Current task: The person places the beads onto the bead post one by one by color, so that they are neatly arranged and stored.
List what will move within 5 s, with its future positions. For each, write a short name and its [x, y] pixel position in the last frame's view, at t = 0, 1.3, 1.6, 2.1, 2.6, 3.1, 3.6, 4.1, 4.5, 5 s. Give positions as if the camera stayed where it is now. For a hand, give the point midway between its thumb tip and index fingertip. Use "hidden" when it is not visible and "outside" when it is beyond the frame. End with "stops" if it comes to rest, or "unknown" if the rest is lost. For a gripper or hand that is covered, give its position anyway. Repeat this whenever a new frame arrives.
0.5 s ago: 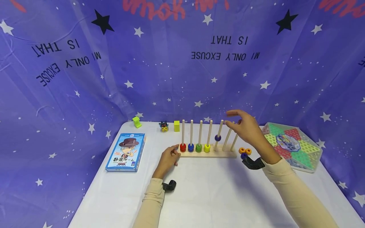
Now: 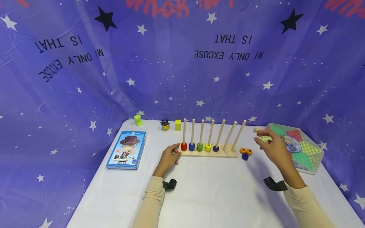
dark purple bead: [245, 157] [245, 157] [250, 149] [248, 115] [226, 118] [225, 118] [217, 146] stops
right hand: [255, 135] [247, 158] [251, 149] [248, 117] [226, 118] [225, 119] [230, 117] [250, 139] [250, 151] [250, 153]

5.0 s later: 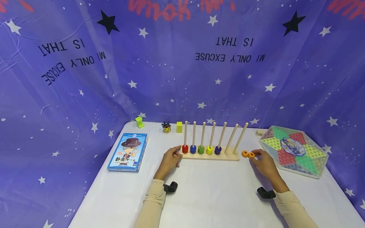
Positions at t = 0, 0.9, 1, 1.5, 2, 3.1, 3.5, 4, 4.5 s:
orange bead: [252, 155] [249, 116] [245, 117] [236, 121] [226, 150] stops
orange bead: [245, 154] [245, 154] [245, 154] [245, 154] [245, 154] [245, 154] [251, 144] [253, 119] [239, 123]
right hand: [252, 156] [251, 118] [247, 118] [238, 122] [240, 121] [245, 155] [250, 143] [251, 119] [237, 124]

